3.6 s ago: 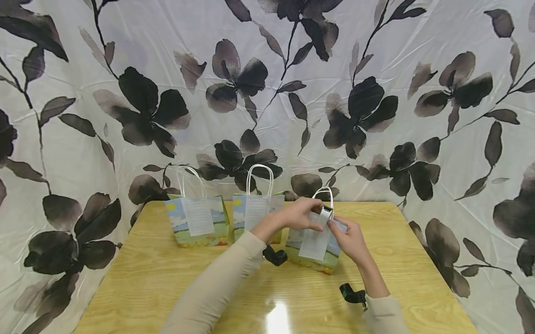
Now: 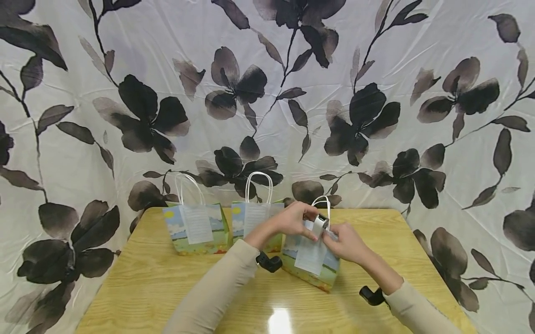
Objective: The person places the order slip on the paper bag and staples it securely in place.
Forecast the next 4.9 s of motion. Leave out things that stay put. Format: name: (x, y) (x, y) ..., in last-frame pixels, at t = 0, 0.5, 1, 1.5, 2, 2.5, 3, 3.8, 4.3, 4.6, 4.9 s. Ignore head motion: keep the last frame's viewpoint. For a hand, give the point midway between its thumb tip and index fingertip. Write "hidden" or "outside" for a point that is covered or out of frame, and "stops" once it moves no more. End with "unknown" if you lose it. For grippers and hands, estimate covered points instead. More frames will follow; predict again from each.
small white stapler: (318, 225) (318, 222) (317, 224) (314, 223) (311, 219) (310, 217) (312, 217) (315, 217) stops
landscape-print paper bag with order slip: (312, 258) (311, 255) (310, 254) (307, 253) (304, 253) (306, 252) (307, 250) (305, 246) stops
left hand: (312, 230) (310, 226) (310, 230) (306, 228) (311, 221) (309, 215) (311, 217) stops
right hand: (318, 237) (316, 231) (310, 230) (308, 228) (310, 226) (308, 227) (310, 226) (303, 224) stops

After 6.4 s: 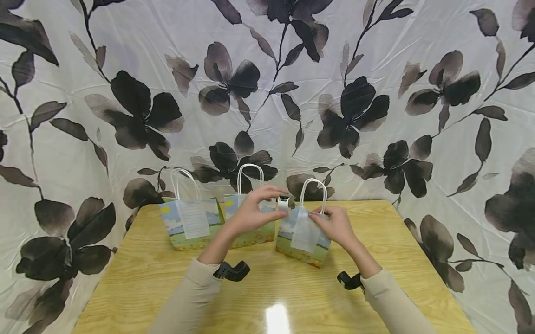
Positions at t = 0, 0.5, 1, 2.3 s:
small white stapler: (284, 203) (247, 251) (224, 270) (201, 273)
left hand: (280, 205) (242, 249) (216, 260) (197, 268)
right hand: (302, 214) (303, 211) (308, 204) (323, 214)

